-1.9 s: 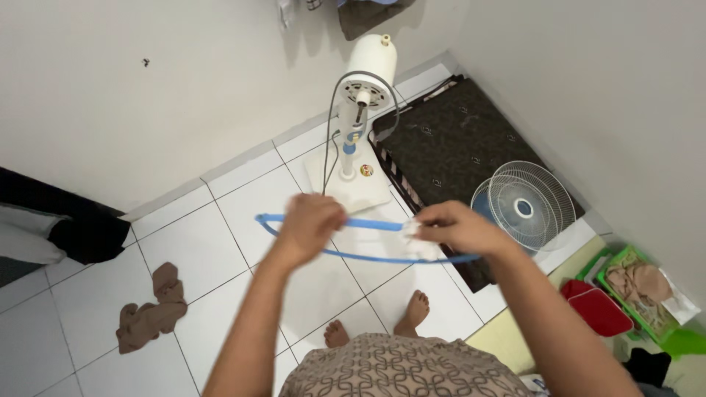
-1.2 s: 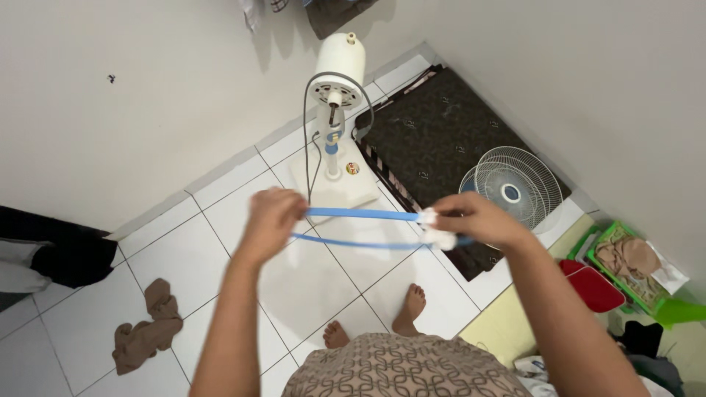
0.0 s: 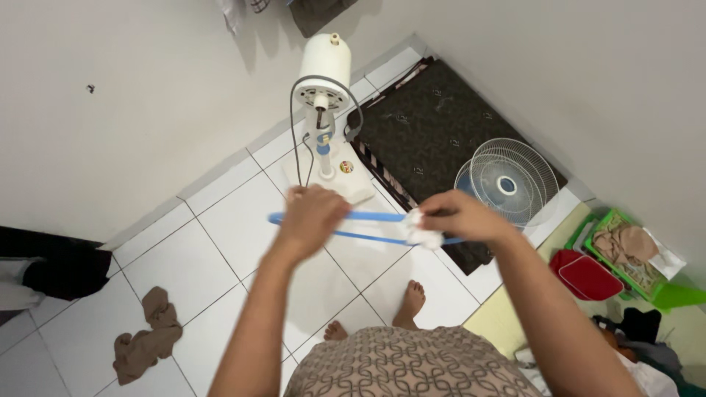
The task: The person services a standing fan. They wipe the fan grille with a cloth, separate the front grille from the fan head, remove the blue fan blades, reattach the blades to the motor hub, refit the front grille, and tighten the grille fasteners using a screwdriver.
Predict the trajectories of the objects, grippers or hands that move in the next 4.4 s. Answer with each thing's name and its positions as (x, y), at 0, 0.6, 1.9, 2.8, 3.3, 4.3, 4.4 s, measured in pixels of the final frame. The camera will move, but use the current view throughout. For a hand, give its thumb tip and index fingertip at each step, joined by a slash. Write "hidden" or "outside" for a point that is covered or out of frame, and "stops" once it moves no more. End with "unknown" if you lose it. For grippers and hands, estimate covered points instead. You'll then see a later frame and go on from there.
blue plastic rim ring: (370, 228) (367, 226) (390, 229) (430, 162) (409, 128) (395, 134) (401, 130)
crumpled white wipe: (421, 229) (420, 226) (454, 217) (492, 176) (446, 191) (434, 173) (434, 173)
left hand: (343, 209)/(343, 212) (362, 205)/(355, 210) (426, 207)/(412, 207) (460, 131)/(458, 129) (429, 135)/(432, 131) (421, 172)/(423, 167) (428, 174)/(430, 159)
right hand: (421, 226)/(416, 223) (421, 222)/(415, 219) (464, 205)/(460, 203) (516, 151)/(509, 149) (459, 163)/(459, 164) (461, 179)/(474, 173) (466, 192)/(481, 185)

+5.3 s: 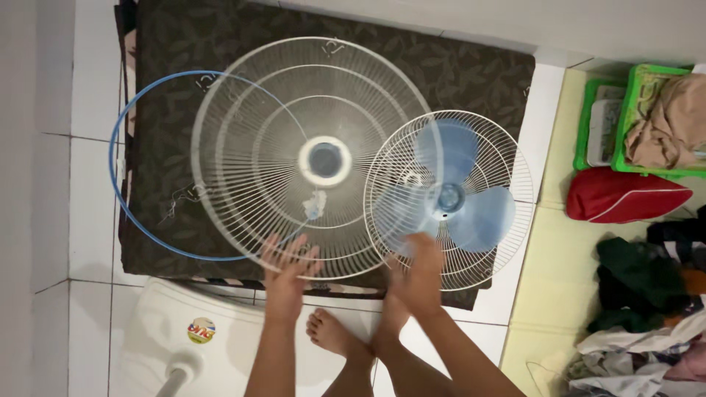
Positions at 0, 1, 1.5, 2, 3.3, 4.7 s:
front wire grille with blue badge: (321, 159) (246, 145) stops
blue three-blade propeller: (448, 198) (466, 179) (341, 163) (289, 163) (280, 139) (280, 139)
rear wire grille with perforated hub: (448, 200) (448, 200) (448, 200) (448, 200) (437, 101) (341, 225)
white plastic lock nut: (411, 179) (411, 179) (411, 179) (411, 179) (411, 179) (522, 243)
left hand: (301, 265)/(276, 236) (298, 238)/(308, 243) (302, 223)/(292, 213) (269, 221)/(262, 223) (371, 180)/(362, 157) (254, 389)/(233, 321)
right hand: (390, 261)/(405, 239) (433, 225)/(446, 219) (356, 218)/(356, 207) (394, 228)/(394, 222) (399, 188)/(404, 168) (527, 237)/(505, 222)

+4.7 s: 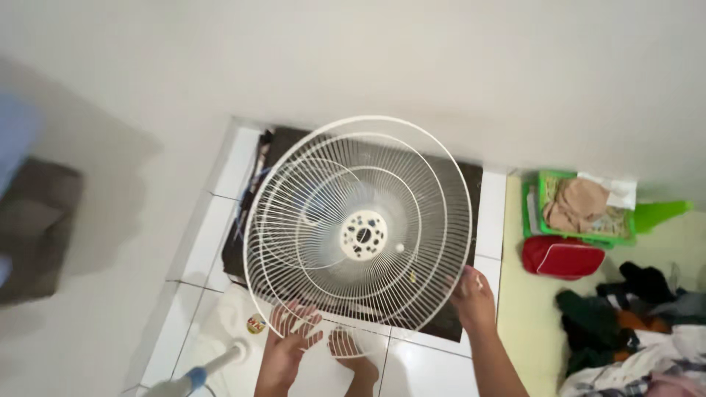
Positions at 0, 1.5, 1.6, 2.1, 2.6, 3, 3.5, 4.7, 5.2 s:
rear wire grille with perforated hub: (363, 235) outside outside outside outside outside outside outside outside
white plastic lock nut: (478, 282) outside outside outside (331, 383) outside outside (173, 379) outside
left hand: (301, 340)/(294, 302) outside outside outside outside outside outside outside outside
right hand: (475, 272)/(465, 267) outside outside outside/(333, 374) (312, 373)/(326, 353) outside outside/(195, 395) (202, 356)/(182, 365) outside

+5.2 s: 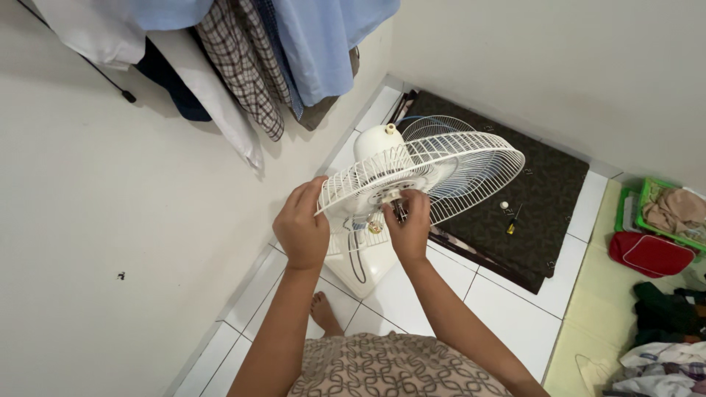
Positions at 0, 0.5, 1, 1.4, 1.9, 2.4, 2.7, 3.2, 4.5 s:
right hand: (383, 206)/(402, 192) (403, 194)/(376, 202) (406, 188)/(384, 197) (395, 189)/(403, 192) (389, 192)/(403, 195) (388, 191)/(404, 194) (404, 186)/(391, 201) (401, 187)/(385, 199) (404, 181)/(388, 193)

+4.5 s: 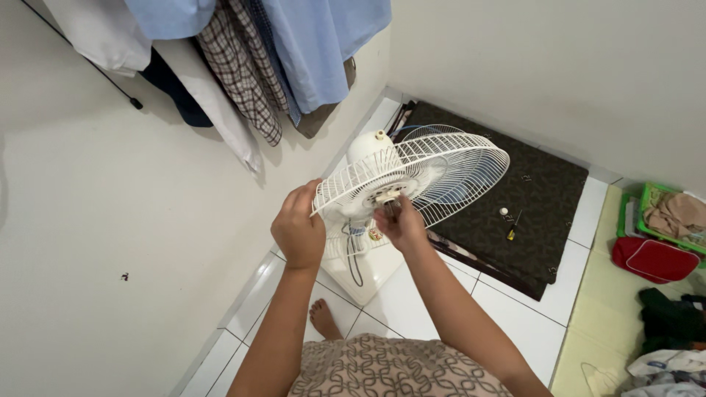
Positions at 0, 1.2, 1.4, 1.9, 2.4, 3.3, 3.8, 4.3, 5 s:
rear wire grille with perforated hub: (390, 190) (393, 192) (391, 192) (392, 192) (390, 193) (389, 191) (389, 194) (389, 195) (385, 205)
white plastic lock nut: (388, 195) (387, 197) (389, 197) (391, 195) (386, 200) (386, 197) (392, 199) (383, 202) (382, 211)
left hand: (308, 206)/(317, 180) (311, 211)/(321, 182) (309, 209)/(318, 182) (309, 211)/(318, 182) (307, 213)/(316, 186) (308, 208)/(316, 185) (310, 210)/(316, 189) (309, 214)/(317, 189) (304, 227)/(295, 203)
right hand: (402, 190)/(387, 202) (400, 192)/(394, 196) (399, 196)/(380, 198) (392, 194)/(400, 198) (401, 195)/(403, 202) (399, 192)/(377, 195) (390, 196)/(399, 200) (397, 195)/(396, 200) (392, 205)/(386, 207)

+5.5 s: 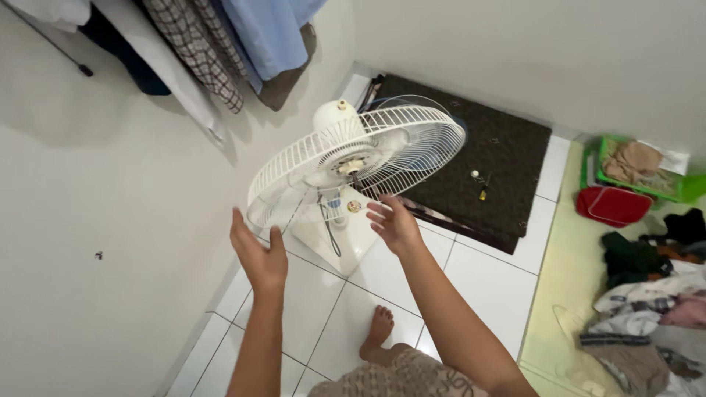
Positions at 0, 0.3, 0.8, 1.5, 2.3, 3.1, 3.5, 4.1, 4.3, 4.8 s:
blue three-blade propeller: (426, 136) (426, 136) (426, 136) (426, 136) (426, 136) (429, 151) (446, 142) (501, 108) (528, 120) (504, 163)
small white round cap: (474, 173) (474, 173) (474, 173) (474, 173) (474, 173) (475, 180) (488, 195) hidden hidden hidden
left hand: (277, 229)/(242, 208) (334, 292)/(325, 278) (439, 279)/(437, 275) (484, 210)/(480, 207) (436, 181)/(430, 176) (428, 162)/(414, 149) (440, 162)/(431, 147) (510, 113)/(488, 94) (530, 127)/(508, 109) (488, 172)/(478, 168)
right hand: (389, 198)/(379, 197) (414, 261)/(401, 259) (506, 281)/(493, 278) (525, 210)/(516, 210) (477, 190)/(480, 186) (472, 173)/(473, 172) (492, 187)/(486, 184) (567, 146)/(563, 139) (606, 152)/(597, 143) (615, 203)/(574, 186)

